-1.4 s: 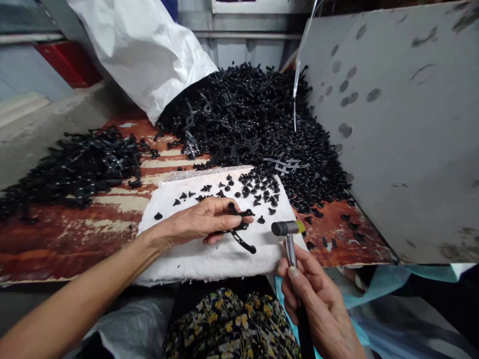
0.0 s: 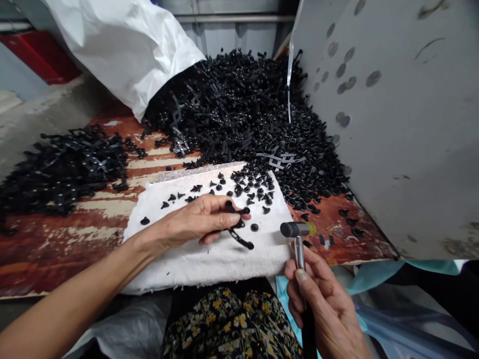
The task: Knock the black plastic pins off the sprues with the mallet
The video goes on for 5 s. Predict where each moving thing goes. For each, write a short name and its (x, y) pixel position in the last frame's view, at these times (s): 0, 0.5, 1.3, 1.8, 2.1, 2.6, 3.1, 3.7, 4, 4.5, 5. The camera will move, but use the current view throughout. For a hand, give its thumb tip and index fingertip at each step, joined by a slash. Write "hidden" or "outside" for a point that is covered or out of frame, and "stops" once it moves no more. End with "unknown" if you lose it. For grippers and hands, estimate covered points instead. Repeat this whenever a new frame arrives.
small mallet with black and yellow tips: (299, 256) (297, 262) (261, 255) (262, 252) (262, 252) (275, 256) (286, 260) (288, 263) (286, 262) (295, 260) (294, 261)
black plastic cross-shaped sprue: (235, 225) (225, 232) (231, 285) (230, 281) (230, 278) (226, 262) (224, 243) (229, 244) (228, 244) (228, 243) (223, 237)
left hand: (245, 222)/(246, 225) (229, 226)/(225, 231) (236, 268)/(237, 300) (239, 264)/(234, 283) (239, 264)/(234, 280) (239, 249)/(226, 267) (236, 226)/(225, 241) (237, 226)/(232, 240) (237, 226)/(232, 242) (233, 225)/(227, 238) (227, 220)/(222, 230)
right hand: (295, 266)/(290, 247) (286, 267)/(283, 262) (242, 259)/(247, 257) (242, 255)/(248, 254) (242, 255)/(249, 254) (267, 265)/(260, 254) (283, 269)/(271, 253) (285, 272)/(273, 255) (282, 270)/(271, 254) (290, 271)/(282, 256) (288, 269)/(280, 255)

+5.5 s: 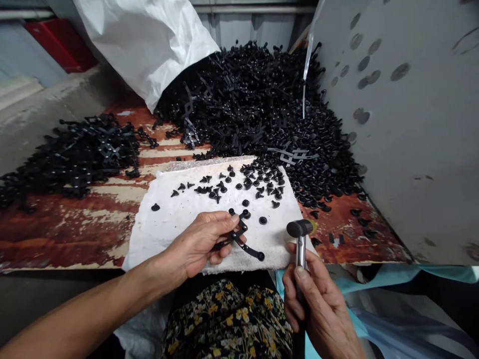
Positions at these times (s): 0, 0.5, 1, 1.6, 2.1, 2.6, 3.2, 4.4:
right hand: (295, 262)/(286, 247) (295, 264)/(285, 249) (294, 266)/(284, 250) (296, 265)/(285, 249) (296, 264)/(286, 249) (296, 265)/(285, 249) (296, 266)/(285, 249) (305, 265)/(298, 233)

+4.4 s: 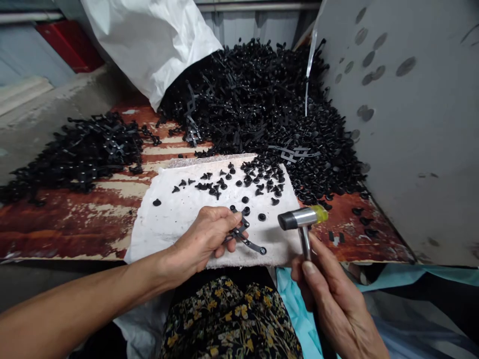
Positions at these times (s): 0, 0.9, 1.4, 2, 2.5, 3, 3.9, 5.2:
small mallet with black and yellow tips: (306, 248) (278, 228) (275, 222) (270, 221) (296, 225) (297, 228) (296, 229) (280, 220)
black plastic cross-shaped sprue: (239, 233) (237, 234) (237, 228) (237, 228) (233, 227) (233, 226) (232, 227) (227, 223)
left hand: (243, 213)/(245, 229) (243, 215)/(237, 229) (244, 213)/(237, 225) (244, 213)/(236, 227) (246, 214)/(232, 223) (245, 211)/(236, 223) (240, 211)/(236, 223) (238, 212)/(229, 221)
right hand: (302, 262)/(296, 230) (291, 241)/(268, 212) (291, 238)/(266, 207) (294, 241)/(266, 207) (299, 237)/(287, 202) (298, 239)/(288, 210) (298, 240)/(288, 213) (294, 239)/(270, 204)

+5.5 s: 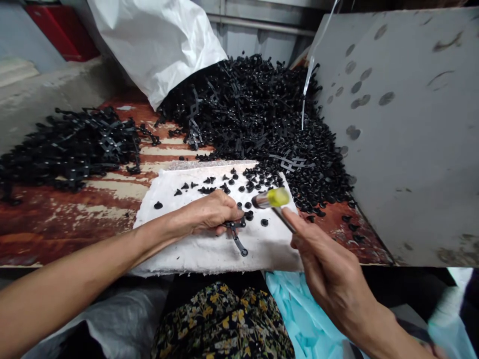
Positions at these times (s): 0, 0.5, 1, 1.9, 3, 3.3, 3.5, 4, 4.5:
small mallet with black and yellow tips: (290, 226) (284, 226) (294, 221) (289, 215) (308, 224) (309, 224) (308, 224) (303, 224) (303, 232)
black plastic cross-shaped sprue: (233, 227) (234, 227) (239, 228) (250, 236) (252, 225) stops
left hand: (244, 217)/(236, 225) (244, 216)/(234, 228) (247, 223)/(234, 233) (265, 226)/(253, 225) (260, 217)/(257, 216) (259, 217)/(257, 216) (259, 218)/(256, 216) (259, 215)/(253, 214) (266, 218)/(256, 217)
right hand: (298, 242)/(281, 208) (299, 242)/(277, 210) (298, 228)/(288, 204) (285, 222)/(279, 219) (304, 231)/(297, 228) (304, 231)/(298, 229) (305, 231)/(297, 228) (302, 234)/(293, 221) (319, 253)/(302, 218)

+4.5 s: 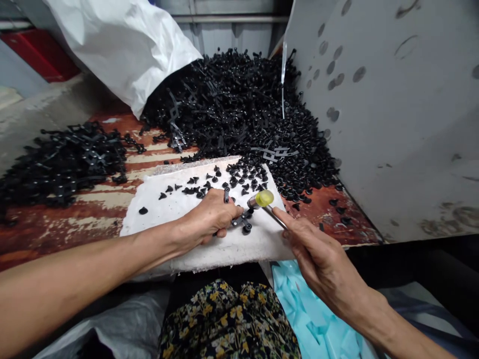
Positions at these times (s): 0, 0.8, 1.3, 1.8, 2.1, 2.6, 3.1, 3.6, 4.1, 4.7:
small mallet with black and yellow tips: (278, 220) (296, 225) (297, 217) (283, 220) (281, 221) (280, 222) (280, 221) (263, 210) (268, 198) (254, 203)
black plastic cross-shaped sprue: (234, 219) (235, 220) (228, 219) (225, 222) (224, 220) (224, 221) (224, 220) (222, 219) stops
left hand: (246, 212)/(235, 211) (242, 212)/(234, 213) (237, 209)/(231, 210) (232, 205)/(224, 213) (230, 204)/(219, 214) (230, 205)/(221, 216) (227, 206)/(221, 217) (226, 207)/(217, 215) (226, 206)/(214, 212) (225, 205)/(211, 213)
right hand: (296, 240)/(274, 207) (299, 241)/(289, 205) (298, 228)/(289, 200) (287, 232)/(274, 209) (287, 231)/(275, 212) (287, 232)/(274, 212) (287, 232)/(274, 212) (274, 223)/(252, 196) (272, 216)/(253, 181) (268, 215)/(247, 192)

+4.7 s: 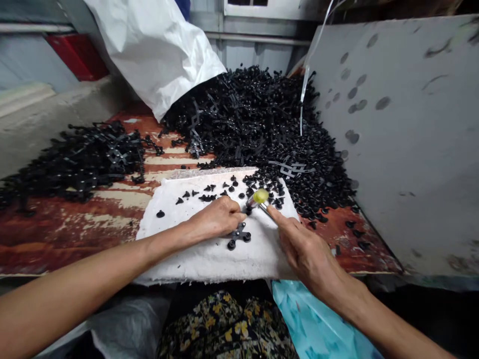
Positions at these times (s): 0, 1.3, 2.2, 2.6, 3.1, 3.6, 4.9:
small mallet with black and yellow tips: (275, 219) (308, 231) stops
black plastic cross-shaped sprue: (238, 230) (248, 222) (248, 224) (245, 218) (248, 219) (248, 218) (242, 218)
left hand: (243, 218)/(231, 225) (253, 217)/(250, 226) (256, 220)/(252, 225) (252, 207)/(248, 219) (257, 211)/(251, 220) (262, 212)/(251, 221) (255, 216)/(239, 223)
right hand: (289, 234)/(268, 208) (297, 233)/(295, 244) (303, 232)/(296, 239) stops

